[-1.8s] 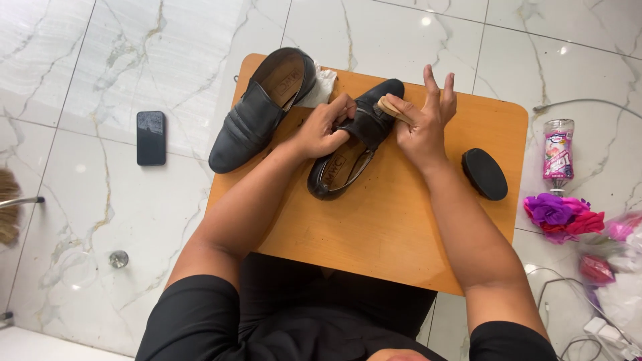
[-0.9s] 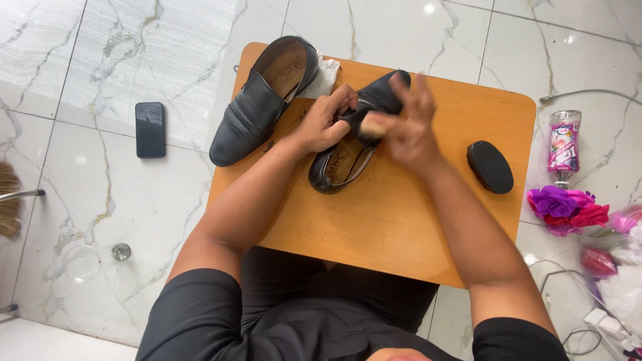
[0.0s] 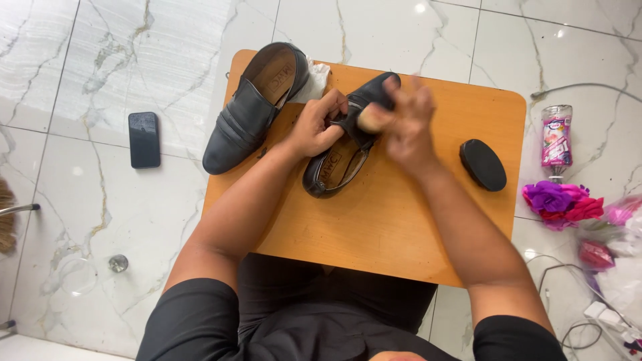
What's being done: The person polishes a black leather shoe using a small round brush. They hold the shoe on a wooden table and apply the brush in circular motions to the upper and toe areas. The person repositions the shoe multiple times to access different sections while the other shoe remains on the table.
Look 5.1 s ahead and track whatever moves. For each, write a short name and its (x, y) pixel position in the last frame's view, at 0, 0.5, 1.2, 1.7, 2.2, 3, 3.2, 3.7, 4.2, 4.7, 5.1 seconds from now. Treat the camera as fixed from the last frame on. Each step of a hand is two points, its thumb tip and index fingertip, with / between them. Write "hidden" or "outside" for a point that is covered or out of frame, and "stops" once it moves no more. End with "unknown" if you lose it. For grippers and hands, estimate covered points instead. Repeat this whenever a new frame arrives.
small round wooden brush: (370, 120) (366, 126) (375, 108) (356, 131) (390, 90) (387, 89) (372, 102) (393, 81) (388, 84) (370, 105) (394, 79)
left hand: (335, 127)/(341, 116) (337, 129)/(342, 118) (336, 127)/(341, 118) (335, 127)/(342, 120) (336, 120)/(350, 123) (339, 123)/(355, 124) (339, 122)/(354, 122) (339, 120)/(349, 120) (341, 125)/(347, 122) stops
right hand: (395, 124)/(368, 113) (381, 121)/(361, 116) (397, 110)/(369, 97) (370, 125)/(351, 121) (414, 106)/(392, 79) (412, 111)/(391, 91) (401, 117)/(376, 92) (413, 109)/(396, 76) (406, 108)/(394, 88) (395, 121)/(369, 99) (412, 107)/(399, 72)

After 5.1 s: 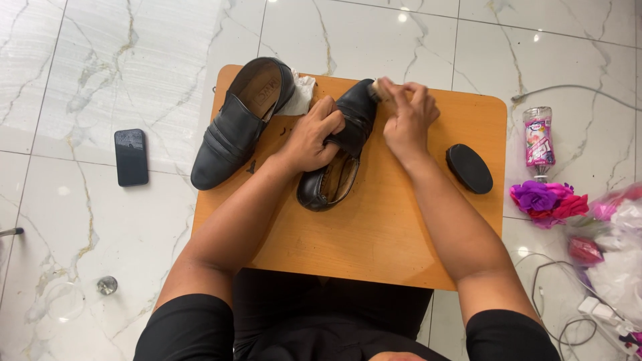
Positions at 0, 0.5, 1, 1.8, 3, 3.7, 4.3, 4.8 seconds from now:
black leather loafer: (339, 144) (339, 146) (339, 147) (340, 147) (342, 145) (342, 144) (344, 143) (353, 142)
small round wooden brush: (380, 90) (360, 114) (379, 98) (366, 108) (362, 114) (374, 102) (369, 108) (368, 116)
right hand: (399, 117)/(384, 84) (384, 132)/(360, 106) (400, 127)/(382, 92) (390, 128)/(369, 100) (383, 129)/(362, 106) (397, 122)/(379, 95) (389, 128)/(371, 97) (386, 130)/(370, 104)

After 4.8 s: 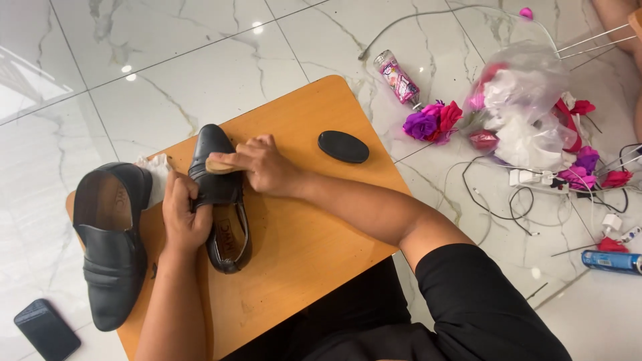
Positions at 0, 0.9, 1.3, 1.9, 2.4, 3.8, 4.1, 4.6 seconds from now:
small round wooden brush: (221, 165) (216, 171) (221, 161) (219, 165) (221, 165) (226, 148) (227, 146) (213, 169)
left hand: (202, 192)/(194, 200) (197, 199)/(193, 200) (204, 201)/(199, 203) (200, 200)/(199, 202) (198, 203)/(198, 205) (196, 203)/(196, 205) (199, 197)/(200, 203) (193, 207)/(194, 210)
right hand: (249, 164)/(213, 157) (244, 172)/(209, 163) (255, 165)/(216, 151) (251, 162)/(218, 158) (254, 165)/(219, 155) (253, 150)/(221, 139) (251, 151)/(228, 134) (248, 166)/(211, 162)

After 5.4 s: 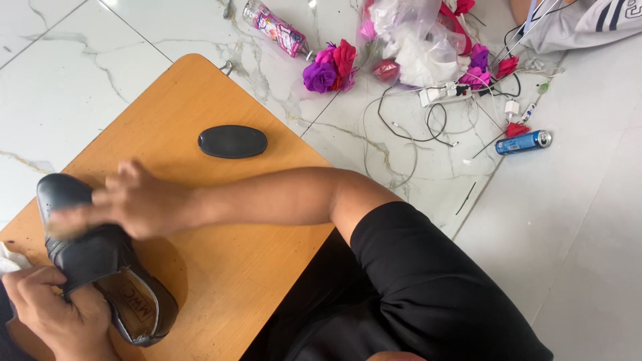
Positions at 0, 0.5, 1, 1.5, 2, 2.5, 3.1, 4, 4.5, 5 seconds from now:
black leather loafer: (102, 259) (103, 262) (103, 261) (74, 266) (64, 274) (78, 274) (68, 278) (87, 261) (98, 262) (102, 262)
small round wooden brush: (68, 225) (68, 209) (69, 240) (46, 232) (44, 223) (54, 217) (51, 218) (53, 214) (71, 263) (69, 251)
left hand: (60, 279)/(62, 283) (68, 290)/(65, 288) (69, 286)/(62, 291) (46, 282)/(38, 288) (40, 285)/(30, 291) (43, 285)/(37, 297) (36, 285)/(29, 299) (55, 280)/(54, 269) (62, 280)/(62, 279) (66, 281)/(66, 285)
right hand: (123, 202)/(56, 218) (117, 191)/(59, 198) (119, 211)/(57, 234) (101, 214)/(18, 227) (96, 208)/(17, 218) (105, 202)/(29, 212) (104, 205)/(26, 210) (107, 219)/(39, 205) (96, 259)/(58, 254) (93, 254)/(60, 242)

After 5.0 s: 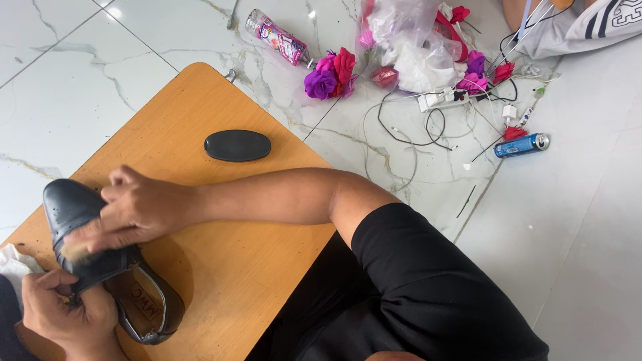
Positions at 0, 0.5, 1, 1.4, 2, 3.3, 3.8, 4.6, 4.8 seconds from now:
black leather loafer: (108, 262) (99, 256) (109, 269) (62, 313) (51, 308) (32, 334) (38, 327) (46, 302) (48, 300)
small round wooden brush: (78, 250) (79, 265) (65, 259) (53, 252) (42, 262) (61, 295) (62, 240) (57, 298) (48, 255)
left hand: (73, 280)/(74, 284) (64, 269)/(64, 279) (98, 271)/(85, 273) (55, 301)/(26, 309) (40, 307)/(15, 318) (14, 342)/outside (26, 334)/outside (37, 326)/(12, 328) (35, 313)/(14, 329)
right hand: (101, 252)/(69, 240) (100, 258)/(63, 254) (73, 257)/(49, 260) (62, 246)/(42, 237) (57, 254)/(35, 250) (76, 291)/(58, 284) (66, 235)/(62, 225) (73, 296)/(50, 288) (67, 256)/(47, 241)

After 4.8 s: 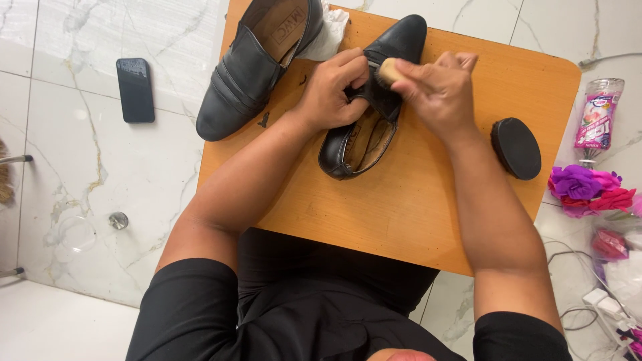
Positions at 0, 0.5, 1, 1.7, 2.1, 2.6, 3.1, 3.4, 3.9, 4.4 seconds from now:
small round wooden brush: (390, 72) (385, 85) (386, 84) (398, 90) (435, 48) (411, 80) (396, 93) (409, 76) (387, 113) (415, 71)
left hand: (356, 93)/(350, 88) (363, 90)/(349, 90) (361, 91)/(348, 89) (373, 95)/(359, 89) (369, 95)/(381, 87) (370, 91)/(380, 91) (369, 91)/(377, 91) (371, 93)/(375, 91) (366, 99)/(371, 95) (368, 98)/(370, 95)
right hand: (398, 87)/(399, 64) (389, 96)/(388, 84) (386, 99)/(384, 90) (404, 107)/(398, 96) (449, 56)/(447, 26) (411, 84)/(405, 67) (399, 96)/(402, 99) (414, 74)/(409, 73) (379, 123)/(387, 106) (416, 69)/(417, 59)

